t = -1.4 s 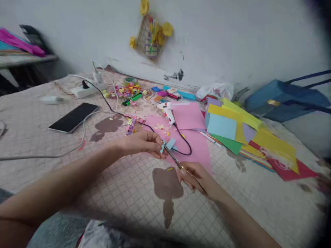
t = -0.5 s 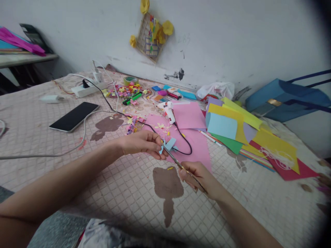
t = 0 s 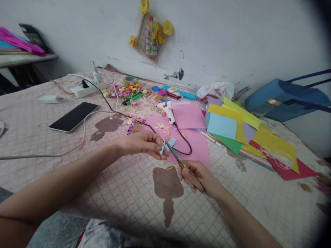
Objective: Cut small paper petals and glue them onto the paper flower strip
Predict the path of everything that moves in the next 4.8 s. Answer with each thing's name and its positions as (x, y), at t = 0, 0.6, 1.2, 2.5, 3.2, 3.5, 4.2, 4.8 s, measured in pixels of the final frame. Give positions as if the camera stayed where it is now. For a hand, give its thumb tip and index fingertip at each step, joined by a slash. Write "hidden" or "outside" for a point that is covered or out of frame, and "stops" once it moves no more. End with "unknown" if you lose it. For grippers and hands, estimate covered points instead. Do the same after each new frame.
small light blue paper piece: (162, 148) (160, 156) (160, 157) (164, 149) stops
left hand: (164, 151)/(161, 151) (162, 159)/(160, 158) (162, 159)/(162, 160) (166, 151)/(162, 150) stops
right hand: (181, 169)/(182, 180) (184, 175)/(187, 185) (182, 177)/(190, 185) (182, 170)/(183, 182) (182, 169)/(185, 180) stops

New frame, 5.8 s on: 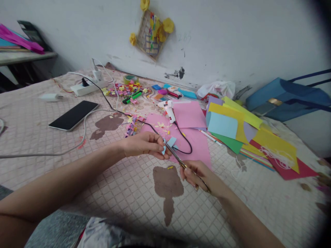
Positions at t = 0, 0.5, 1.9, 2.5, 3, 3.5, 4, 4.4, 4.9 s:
gold-handled scissors: (184, 166) (187, 172) (188, 177) (188, 177) (188, 162) (185, 152) (185, 150) (189, 148) (184, 153)
small light blue paper piece: (164, 150) (161, 161) (157, 167) (157, 167) (163, 157) (171, 150) (173, 153) (174, 154) (172, 146)
left hand: (166, 151)/(163, 151) (163, 162)/(161, 162) (161, 170)/(158, 169) (161, 170)/(158, 169) (166, 159)/(163, 159) (174, 152)/(170, 153) (176, 156)/(172, 157) (177, 159)/(174, 157) (172, 147)/(168, 151)
right hand: (183, 169)/(184, 180) (186, 178)/(196, 186) (185, 184)/(198, 188) (185, 185)/(198, 187) (187, 165)/(186, 176) (175, 161)/(174, 161) (175, 157)/(177, 162) (179, 155)/(179, 159) (181, 153)/(177, 166)

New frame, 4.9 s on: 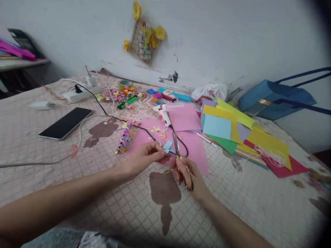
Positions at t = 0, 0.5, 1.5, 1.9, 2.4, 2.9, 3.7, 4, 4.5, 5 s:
gold-handled scissors: (179, 158) (173, 163) (175, 164) (175, 164) (178, 160) (177, 162) (178, 160) (178, 158) (185, 169) (188, 175)
small light blue paper piece: (167, 151) (163, 145) (162, 145) (162, 144) (170, 170) (169, 173) (168, 169) (169, 165) (163, 152) (161, 155)
left hand: (167, 152)/(164, 156) (163, 147)/(160, 150) (162, 146)/(159, 149) (162, 145)/(159, 148) (171, 172)/(167, 173) (171, 176)/(167, 176) (168, 168)/(165, 170) (171, 169)/(167, 169) (162, 155)/(159, 154) (161, 158)/(158, 157)
right hand: (176, 158)/(173, 170) (169, 165)/(173, 176) (169, 166)/(175, 177) (170, 167)/(175, 177) (171, 170)/(173, 172) (171, 172)/(174, 175) (172, 169)/(173, 172) (170, 166)/(172, 171) (183, 174)/(186, 183) (186, 179)/(191, 190)

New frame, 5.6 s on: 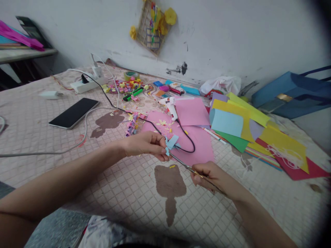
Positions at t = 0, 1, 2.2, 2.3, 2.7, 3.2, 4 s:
gold-handled scissors: (195, 172) (195, 171) (188, 165) stops
small light blue paper piece: (168, 152) (168, 150) (172, 143) stops
left hand: (168, 153)/(166, 154) (168, 152)/(166, 151) (174, 146)/(169, 147) stops
right hand: (192, 178)/(202, 184) (191, 177)/(202, 182) (188, 168)/(187, 179) (187, 167)/(186, 178) (184, 165)/(185, 177) (184, 166)/(185, 177) (184, 167)/(187, 179)

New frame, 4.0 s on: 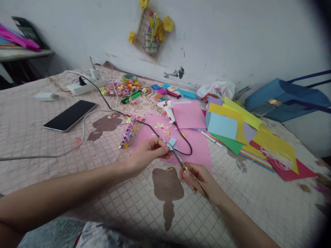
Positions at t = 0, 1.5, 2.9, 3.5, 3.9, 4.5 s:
gold-handled scissors: (184, 167) (182, 167) (182, 167) (186, 163) (191, 158) (203, 149)
small light blue paper piece: (170, 147) (169, 147) (169, 146) (171, 150) (172, 156) (163, 142)
left hand: (171, 149)/(167, 151) (171, 148)/(167, 151) (171, 148)/(167, 150) (172, 152)/(168, 152) (174, 158)/(170, 159) (164, 142)/(160, 144)
right hand: (182, 170)/(184, 182) (178, 170)/(183, 182) (179, 170)/(184, 183) (183, 163)/(181, 176) (185, 159)/(186, 170) (206, 152)/(207, 153)

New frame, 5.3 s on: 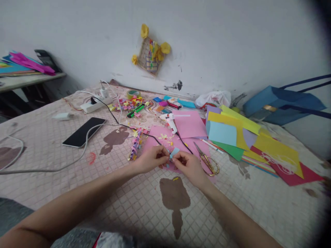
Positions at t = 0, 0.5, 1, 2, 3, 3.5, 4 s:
left hand: (172, 159)/(169, 159) (175, 161)/(171, 163) (174, 163)/(171, 164) (155, 152)/(158, 154) (171, 157)/(170, 158) (155, 150)/(157, 152) (149, 140)/(150, 142)
right hand: (174, 160)/(173, 164) (175, 163)/(174, 166) (174, 160)/(174, 166) (177, 157)/(175, 163) (173, 161)/(175, 163) (175, 159)/(175, 163) (181, 156)/(179, 160)

